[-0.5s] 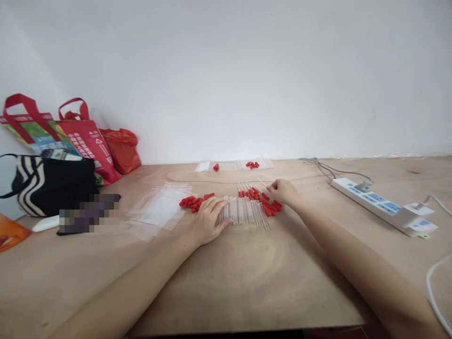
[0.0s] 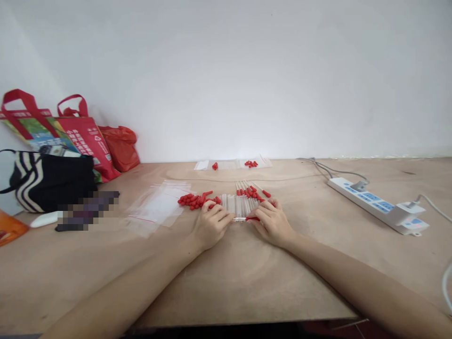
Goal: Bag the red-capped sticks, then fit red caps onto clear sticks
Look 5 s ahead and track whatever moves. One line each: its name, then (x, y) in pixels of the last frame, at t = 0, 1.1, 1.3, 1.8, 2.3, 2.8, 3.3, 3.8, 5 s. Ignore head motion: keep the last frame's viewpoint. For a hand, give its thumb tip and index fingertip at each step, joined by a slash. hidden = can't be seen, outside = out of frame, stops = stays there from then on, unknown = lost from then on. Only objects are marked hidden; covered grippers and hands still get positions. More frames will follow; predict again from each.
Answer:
red cap: (251, 218) (272, 202) (283, 187) (277, 196) hidden hidden hidden hidden hidden
clear stick: (238, 219) (225, 216) (227, 206) (255, 206) hidden hidden hidden hidden hidden
red cap: hidden hidden hidden hidden hidden (268, 190) (254, 213) (242, 226) (278, 191)
clear stick: hidden hidden hidden hidden hidden hidden (241, 213) (232, 227) (236, 207)
left hand: (231, 218)/(236, 217) (216, 219)/(222, 221) (218, 211)/(228, 206) (256, 208)/(257, 208) (269, 235)/(264, 207) (264, 226)/(256, 198) (232, 219)/(235, 208) (227, 225)/(227, 228) (239, 208)/(241, 209)
right hand: (250, 219)/(251, 219) (269, 203)/(267, 206) (283, 188)/(281, 188) (276, 194)/(277, 199) (271, 190)/(273, 193) (264, 190)/(268, 196) (255, 214)/(256, 216) (245, 227)/(245, 228) (279, 192)/(279, 194)

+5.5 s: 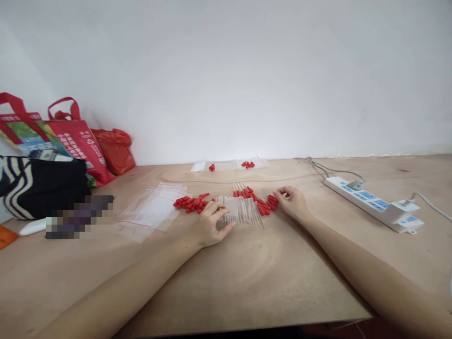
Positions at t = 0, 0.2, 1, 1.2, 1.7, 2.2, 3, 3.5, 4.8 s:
red cap: hidden (267, 190) (257, 210) (250, 219) (246, 226) (267, 198) (271, 197) hidden hidden
clear stick: hidden hidden (243, 210) (238, 220) (236, 226) (223, 215) (247, 209) hidden hidden
left hand: (233, 223)/(232, 213) (223, 221)/(225, 215) (225, 220)/(229, 208) (235, 220)/(237, 216) (232, 224)/(231, 228) (214, 217)/(220, 214) (249, 212)/(253, 207) (252, 228)/(248, 207) (233, 219)/(236, 220)
right hand: (275, 193)/(274, 197) (266, 189)/(266, 193) (260, 209)/(259, 209) (255, 220)/(254, 218) (250, 228)/(248, 228) (271, 202)/(267, 198) (272, 198)/(276, 200) (268, 196)/(271, 199) (247, 222)/(247, 220)

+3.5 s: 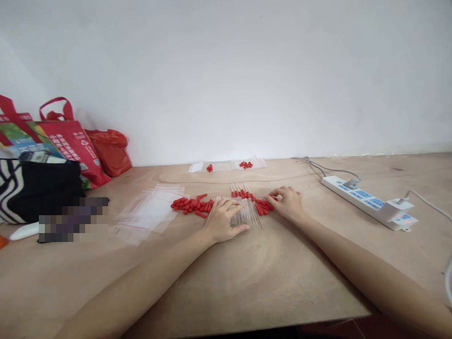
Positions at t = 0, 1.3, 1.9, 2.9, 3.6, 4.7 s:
red cap: hidden (246, 222) (243, 226) (271, 191) (270, 197) hidden
clear stick: hidden (234, 222) (233, 228) (241, 203) hidden hidden
left hand: (250, 228)/(246, 208) (231, 220)/(234, 220) (229, 225)/(229, 228) (240, 204)/(247, 199) (266, 231)/(259, 216) (230, 222)/(227, 208)
right hand: (266, 196)/(269, 199) (245, 223)/(245, 220) (249, 228)/(245, 229) (275, 195)/(275, 194) (272, 197)/(274, 201) (257, 195)/(257, 197)

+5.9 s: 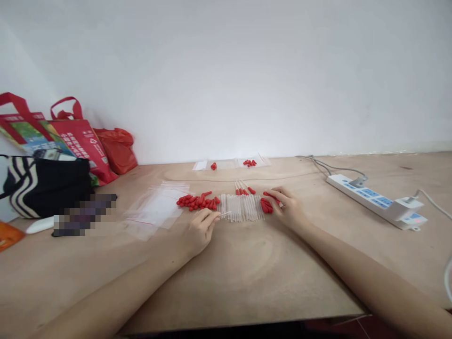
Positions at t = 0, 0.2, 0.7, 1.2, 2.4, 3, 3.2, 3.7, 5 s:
red cap: (267, 194) (276, 185) (275, 193) hidden hidden hidden hidden hidden hidden
clear stick: (225, 215) (235, 205) (259, 206) hidden hidden hidden hidden hidden hidden
red cap: (252, 190) (252, 190) (252, 190) (252, 190) (253, 191) (252, 225) (252, 227) (254, 228) (277, 193)
clear stick: (246, 185) (246, 185) (246, 185) (246, 185) (243, 189) (240, 225) (241, 227) (242, 228) (257, 205)
left hand: (215, 219)/(220, 216) (232, 212)/(239, 206) (260, 207)/(265, 208) (264, 218)/(265, 212) (234, 216)/(236, 203) (233, 221)/(234, 225) (233, 224)/(234, 228) (232, 224)/(234, 227) (262, 212)/(263, 206)
right hand: (272, 199)/(264, 195) (278, 191)/(273, 185) (277, 195)/(276, 195) (274, 196)/(273, 196) (256, 194)/(257, 194) (252, 227)/(252, 225) (254, 230)/(254, 229) (258, 228)/(256, 231) (278, 193)/(280, 194)

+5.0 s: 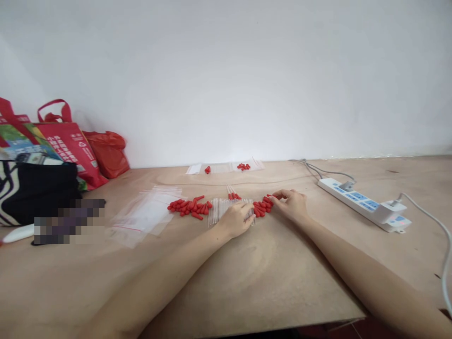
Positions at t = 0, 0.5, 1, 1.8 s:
red-capped clear stick: (230, 195) (231, 195) (231, 203) (230, 221)
left hand: (254, 216)/(255, 210) (234, 195)/(232, 195) unknown
right hand: (271, 197)/(272, 198) (274, 195)/(275, 200) (276, 193)/(277, 201) (241, 224)/(237, 218)

